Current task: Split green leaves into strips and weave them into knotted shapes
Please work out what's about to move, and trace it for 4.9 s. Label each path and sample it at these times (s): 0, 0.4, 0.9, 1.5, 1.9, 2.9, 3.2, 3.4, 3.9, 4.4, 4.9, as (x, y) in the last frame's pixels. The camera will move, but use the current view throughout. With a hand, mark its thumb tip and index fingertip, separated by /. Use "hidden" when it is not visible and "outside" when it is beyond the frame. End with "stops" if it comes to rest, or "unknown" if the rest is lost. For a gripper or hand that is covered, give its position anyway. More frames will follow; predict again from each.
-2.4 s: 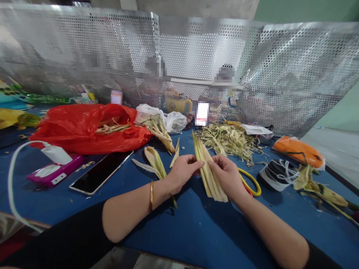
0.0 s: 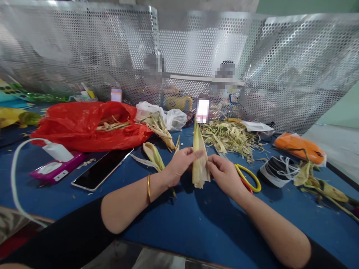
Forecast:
pale green corn husk leaf: (199, 155) (207, 147) (208, 151) (204, 152) (208, 156) (207, 159) (198, 149) (195, 148) (189, 142) (192, 144) (199, 148)
red and yellow scissors: (246, 178) (246, 178) (246, 178) (246, 178) (246, 178) (246, 178) (246, 178) (247, 178) (268, 153) (260, 174) (249, 169)
left hand: (204, 153)/(203, 154) (199, 153)/(200, 151) (203, 152)/(202, 153) (202, 160)/(198, 165) (203, 161)/(199, 166) (204, 163)/(197, 171) (194, 154)/(189, 161) (191, 153)/(189, 159) (183, 148)/(184, 149) (186, 151)/(187, 151) (191, 156)/(192, 156)
right hand: (208, 163)/(206, 168) (218, 155)/(215, 161) (219, 153)/(216, 159) (218, 151)/(227, 136) (226, 148)/(223, 150) (231, 150)/(227, 147) (242, 168)/(241, 164) (240, 181)/(235, 170) (233, 151)/(232, 145) (228, 149)/(213, 161) (227, 148)/(217, 158)

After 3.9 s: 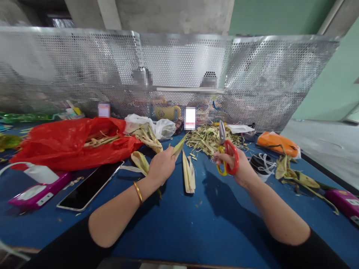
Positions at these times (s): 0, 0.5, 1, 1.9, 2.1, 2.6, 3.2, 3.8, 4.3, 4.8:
pale green corn husk leaf: (177, 149) (180, 150) (187, 154) (179, 166) (188, 173) (206, 149) (193, 157) (201, 164) (200, 169) (191, 198)
pointed corn husk piece: hidden hidden hidden hidden hidden (186, 172) (181, 155) stops
red and yellow scissors: (225, 152) (212, 169) (214, 167) (211, 165) (220, 174) stops
left hand: (172, 155)/(173, 157) (175, 158)/(176, 158) (180, 162)/(182, 162) (186, 156)/(182, 155) (193, 162)/(190, 161) (187, 157)/(185, 160) (176, 152)/(181, 146) (196, 168)/(193, 176) (202, 170)/(202, 177) (207, 181)/(201, 176)
right hand: (216, 153)/(215, 148) (210, 152)/(199, 165) (209, 151)/(202, 161) (204, 167)/(206, 165) (189, 177)/(191, 182) (215, 153)/(216, 159) (207, 161)/(212, 166) (215, 150)/(216, 154) (217, 148)/(222, 157) (197, 168)/(207, 175)

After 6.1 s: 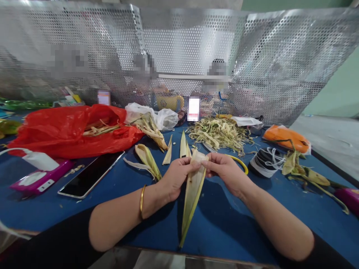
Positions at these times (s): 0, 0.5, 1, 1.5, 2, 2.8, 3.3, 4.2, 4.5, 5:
pale green corn husk leaf: (192, 193) (196, 196) (194, 199) (190, 197) (188, 198) (188, 177) (186, 168) (176, 160) (184, 170) (192, 199)
thin green husk strip: hidden hidden hidden hidden hidden (203, 161) (204, 164) (313, 220) (217, 197) (216, 202)
left hand: (206, 164)/(204, 164) (202, 160)/(200, 161) (204, 162)/(201, 168) (201, 159)/(200, 166) (203, 158)/(201, 167) (205, 157)/(202, 167) (197, 154)/(197, 161) (185, 145)/(184, 150) (197, 153)/(194, 159) (204, 161)/(201, 163)
right hand: (200, 162)/(206, 167) (202, 165)/(202, 161) (198, 164)/(204, 167) (195, 165)/(202, 167) (197, 163)/(203, 165) (209, 153)/(212, 155) (208, 156)/(205, 162) (285, 177)/(276, 189) (209, 159)/(210, 159) (197, 164)/(205, 167)

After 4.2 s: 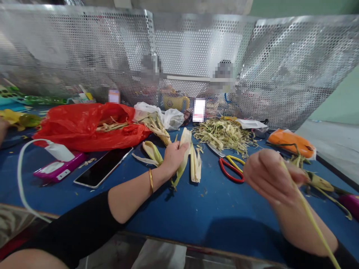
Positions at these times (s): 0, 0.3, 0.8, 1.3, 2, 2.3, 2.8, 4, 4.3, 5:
pale green corn husk leaf: (182, 158) (190, 168) (197, 194) (199, 195) (200, 197) (195, 194) (188, 191) (189, 165) (184, 165) (186, 185)
thin green husk strip: (311, 215) (221, 196) (218, 200) stops
tapered pale husk strip: hidden hidden hidden hidden hidden hidden hidden hidden (260, 206) (207, 199)
left hand: (191, 144)/(189, 149) (203, 152)/(200, 157) (210, 160)/(206, 162) (207, 159)/(205, 166) (208, 160)/(205, 167) (207, 158)/(205, 165) (204, 153)/(202, 163) (187, 141)/(185, 150) (188, 141)/(186, 151) (201, 148)/(196, 156)
right hand: (287, 174)/(278, 185) (213, 159)/(214, 159) (203, 162)/(210, 166) (204, 160)/(208, 162) (207, 161)/(210, 165) (205, 160)/(210, 163) (206, 162)/(209, 167) unknown

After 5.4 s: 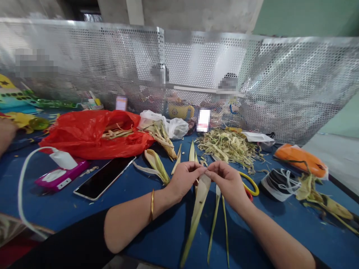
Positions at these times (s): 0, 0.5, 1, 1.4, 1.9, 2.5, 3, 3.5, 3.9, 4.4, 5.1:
pale green corn husk leaf: (197, 209) (196, 212) (197, 211) (192, 202) (189, 200) (189, 199) (191, 198) (192, 197) (193, 195) (194, 192) (186, 170)
left hand: (208, 167)/(206, 172) (207, 168)/(205, 173) (206, 167)/(204, 173) (206, 164)/(205, 173) (205, 166)/(203, 174) (204, 166)/(201, 175) (204, 164)/(198, 176) (203, 164)/(198, 175) (202, 163)/(197, 174) (202, 161)/(197, 175) (192, 152)/(189, 163)
right hand: (206, 171)/(209, 172) (207, 172)/(208, 177) (206, 173)/(209, 180) (205, 172)/(209, 176) (204, 173)/(209, 178) (203, 175)/(207, 179) (204, 176)/(207, 182) (201, 180)/(203, 185) (199, 183)/(203, 189) (199, 180)/(206, 189) outside

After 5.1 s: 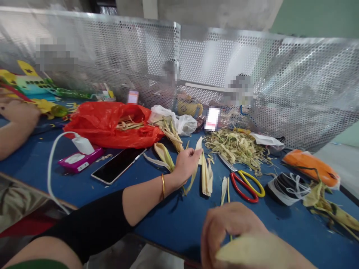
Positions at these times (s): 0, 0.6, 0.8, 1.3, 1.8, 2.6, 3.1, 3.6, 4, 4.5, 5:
pale green corn husk leaf: (194, 166) (207, 179) (209, 179) (204, 184) (207, 178) (195, 194) (192, 200) (193, 199) (193, 205) (191, 205) (190, 206)
thin green husk strip: (229, 194) (229, 194) (229, 194) (229, 194) (229, 194) (229, 194) (229, 194) (229, 194) (229, 194) (229, 194) (231, 221)
tapered pale husk strip: (224, 191) (224, 191) (224, 191) (224, 191) (224, 191) (224, 191) (220, 209) (212, 210) (204, 206) (197, 218) (195, 219)
left hand: (201, 149)/(197, 160) (219, 163)/(220, 168) (221, 166)/(222, 171) (223, 167)/(218, 175) (221, 173)/(223, 184) (222, 174)/(216, 183) (214, 171)/(216, 179) (211, 168)/(215, 175) (219, 177)/(219, 185) (216, 176)/(216, 183) (215, 177)/(215, 184)
right hand: (217, 262)/outside (207, 178)/(217, 189) (207, 179)/(215, 189) (227, 162)/(228, 162) (227, 163)/(224, 156) (226, 164)/(226, 170) (229, 174)/(226, 177) (224, 171)/(225, 175) (221, 172)/(218, 176) (224, 170)/(221, 172) (229, 180)/(228, 180)

